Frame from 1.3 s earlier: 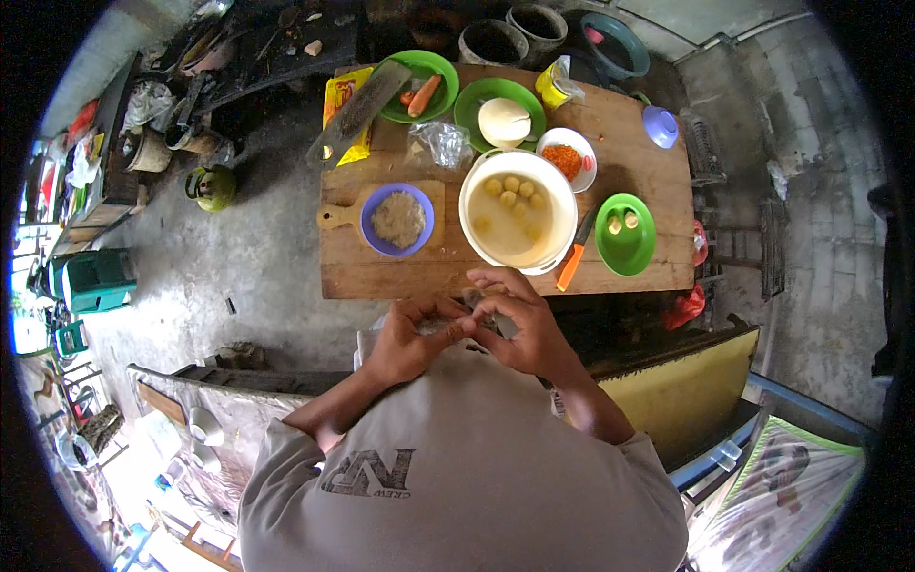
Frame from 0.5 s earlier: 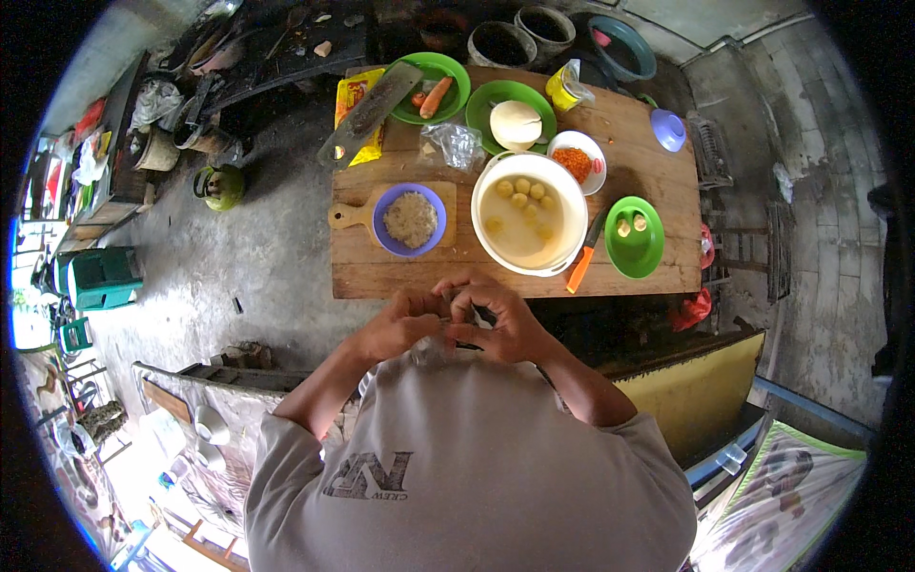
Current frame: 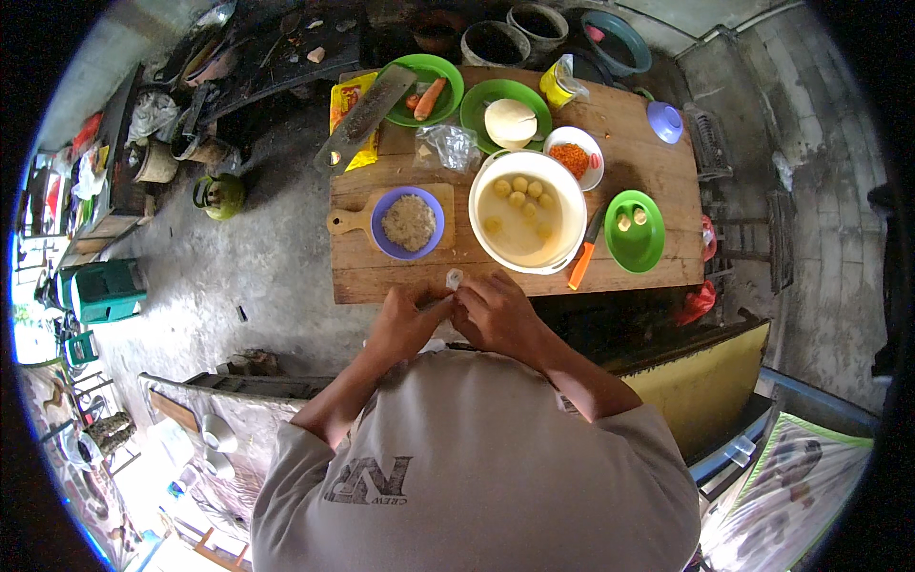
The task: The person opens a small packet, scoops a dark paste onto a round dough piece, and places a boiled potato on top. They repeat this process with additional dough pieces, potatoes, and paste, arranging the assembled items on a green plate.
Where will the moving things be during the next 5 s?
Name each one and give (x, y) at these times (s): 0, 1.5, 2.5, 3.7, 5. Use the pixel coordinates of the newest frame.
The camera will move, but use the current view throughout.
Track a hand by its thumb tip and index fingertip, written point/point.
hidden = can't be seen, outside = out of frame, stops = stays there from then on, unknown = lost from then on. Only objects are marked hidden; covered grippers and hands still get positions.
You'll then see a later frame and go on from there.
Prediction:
small clear plastic packet of dark filling: (455, 282) (460, 296) (463, 287) (451, 300) (464, 290)
right hand: (461, 313)/(459, 296) (467, 311)/(473, 295) (463, 306)/(461, 288) (463, 297)/(460, 298) (482, 285)/(481, 283)

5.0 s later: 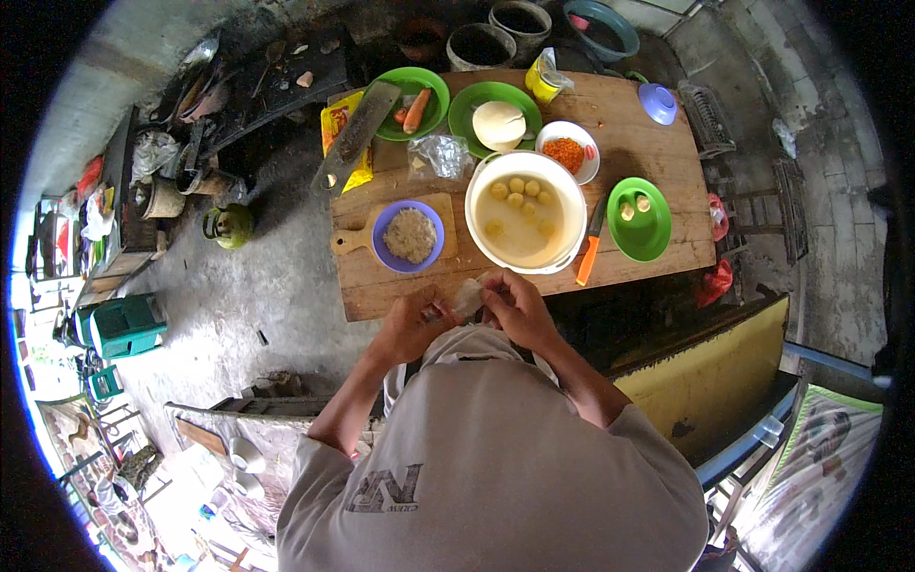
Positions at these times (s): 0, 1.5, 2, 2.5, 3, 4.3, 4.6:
small clear plastic packet of dark filling: (467, 297) (463, 204) (465, 226) (479, 282) (464, 281) (462, 304) (459, 326)
left hand: (458, 319)/(448, 315) (455, 261)/(460, 263) (455, 272)/(454, 269) (453, 288)/(448, 282) (442, 282)/(446, 276) (457, 301)/(457, 300) (455, 320)/(452, 315)
right hand: (485, 290)/(484, 288) (472, 278)/(477, 267) (495, 264)/(505, 245) (487, 261)/(494, 262) (484, 288)/(485, 283) (481, 300)/(477, 281) (479, 306)/(475, 294)

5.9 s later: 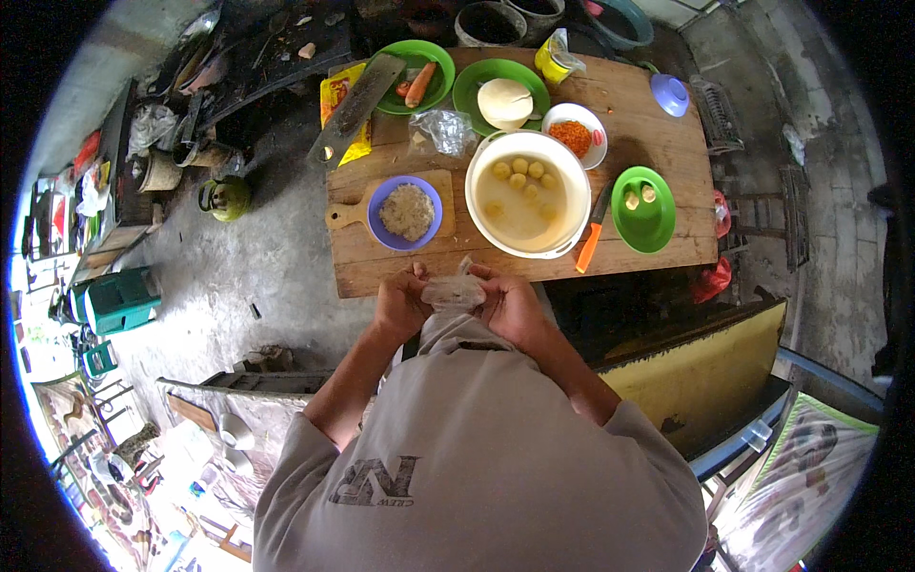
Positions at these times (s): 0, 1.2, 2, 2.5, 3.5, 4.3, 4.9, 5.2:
small clear plastic packet of dark filling: (453, 293) (448, 285) (458, 266) (478, 230) (408, 160) (401, 162) stops
left hand: (424, 280)/(419, 270) (444, 286)/(445, 276) (448, 266)/(441, 273) (455, 230)/(449, 232) (396, 168)/(385, 161) (391, 175)/(398, 156) (387, 180)/(383, 167) (431, 200)/(427, 188)
right hand: (484, 279)/(470, 265) (478, 279)/(475, 268) (468, 271)/(478, 260) (502, 221)/(498, 228) (419, 165)/(434, 150) (421, 165)/(414, 159) (497, 198)/(498, 181) (497, 223)/(499, 207)

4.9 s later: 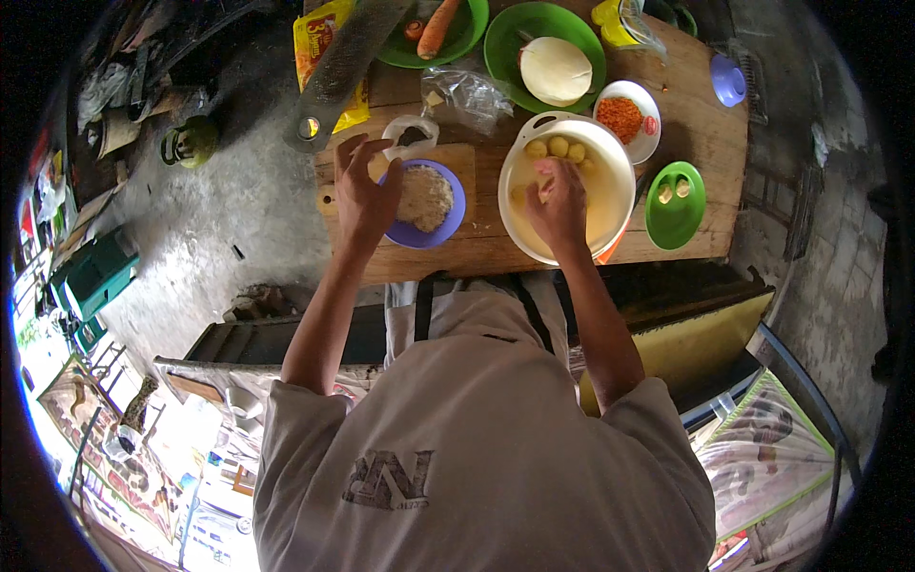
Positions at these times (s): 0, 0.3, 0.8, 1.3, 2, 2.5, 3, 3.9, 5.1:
small round dough piece: hidden (517, 192) (544, 200) (550, 197) (554, 195) (518, 183) (383, 199) (374, 162) (372, 145)
metal spoon: (528, 39) (528, 39) (528, 39) (570, 78) (616, 54) (598, 278) (501, 181) (437, 131) (432, 134)
left hand: (395, 161)/(388, 143) (455, 196)/(450, 181) (547, 200)/(535, 186) (555, 195)/(548, 189) (561, 190)/(550, 184) (534, 191)/(520, 166) (388, 193)/(390, 183) (356, 153)/(375, 150) (356, 134)/(374, 132)
right hand: (529, 185)/(533, 165) (520, 202)/(524, 183) (566, 218)/(571, 186) (579, 85)/(581, 73) (627, 60)/(636, 61) (603, 218)/(593, 215) (514, 203)/(510, 186) (457, 139)/(454, 133) (458, 121)/(449, 128)

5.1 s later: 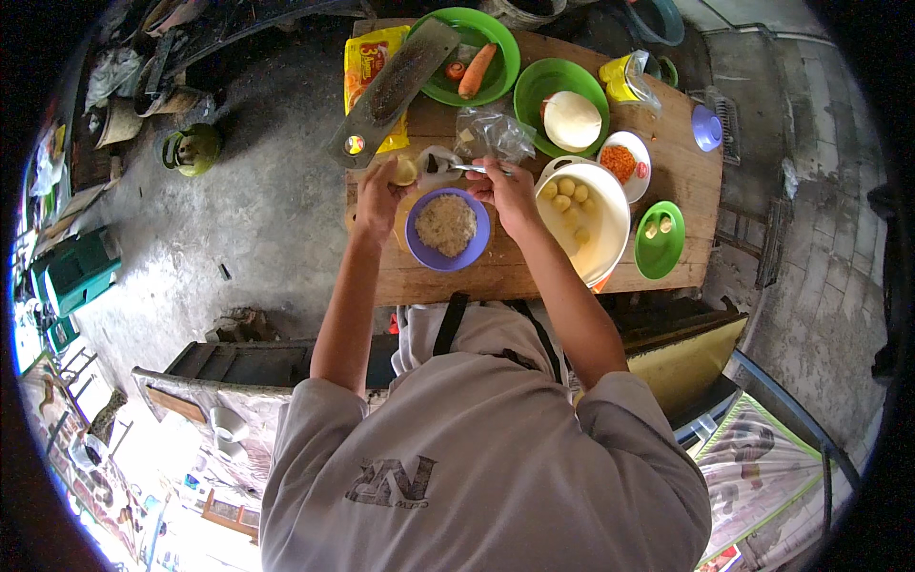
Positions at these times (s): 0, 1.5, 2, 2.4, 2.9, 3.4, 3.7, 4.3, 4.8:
small round dough piece: (403, 172) (406, 159) (406, 157) (403, 156) (405, 154) (397, 163) (388, 162) (553, 188) (647, 226)
metal spoon: (463, 167) (478, 177) (479, 174) (479, 176) (477, 174) (489, 171) (515, 176) (632, 207) (681, 247)
left hand: (391, 159)/(405, 160) (423, 164)/(404, 152) (423, 166)/(405, 153) (422, 164)/(405, 152) (421, 160)/(411, 151) (400, 151)/(401, 152) (382, 149)/(391, 151) (558, 182)/(555, 175) (648, 204)/(642, 212)
right hand: (486, 158)/(474, 164) (509, 175)/(494, 176) (512, 174)/(497, 176) (514, 174)/(497, 176) (517, 172)/(497, 173) (536, 176)/(516, 176) (563, 185)/(543, 182) (671, 218)/(652, 212) (704, 259)/(691, 253)

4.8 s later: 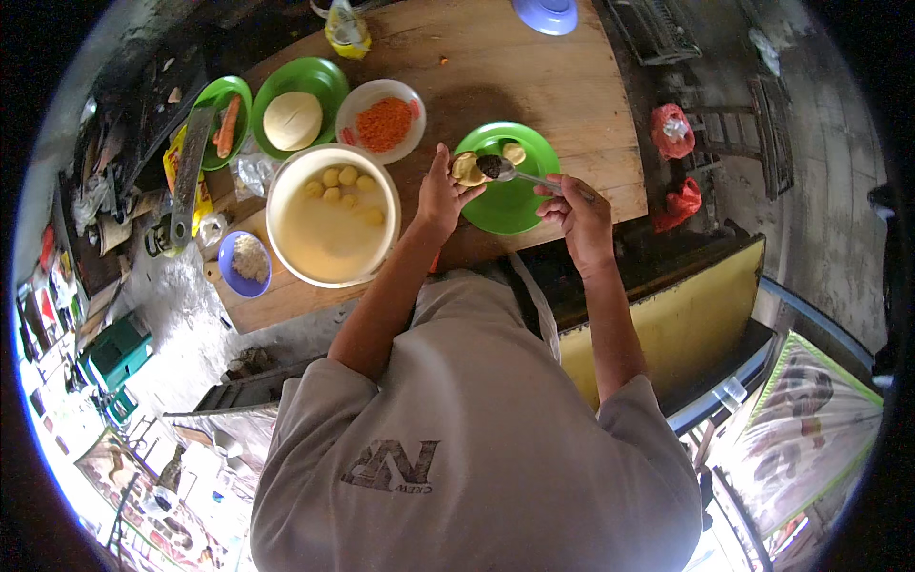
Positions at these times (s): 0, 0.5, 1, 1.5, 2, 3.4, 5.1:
small round dough piece: (467, 169) (498, 183) (507, 185) (505, 185) (504, 186) (501, 187) (484, 189)
metal spoon: (519, 176) (536, 198) (545, 192) (544, 196) (542, 201) (541, 203) (549, 197)
left hand: (439, 144)/(466, 153) (481, 164)/(495, 171) (492, 167)/(504, 171) (491, 168)/(503, 172) (491, 168)/(504, 172) (488, 168)/(505, 175) (470, 173)/(481, 174)
right hand: (567, 178)/(548, 178) (564, 198)/(554, 198) (563, 192)/(559, 189) (559, 204)/(557, 195) (554, 211)/(552, 203) (561, 210)/(554, 206) (561, 211)/(560, 201)

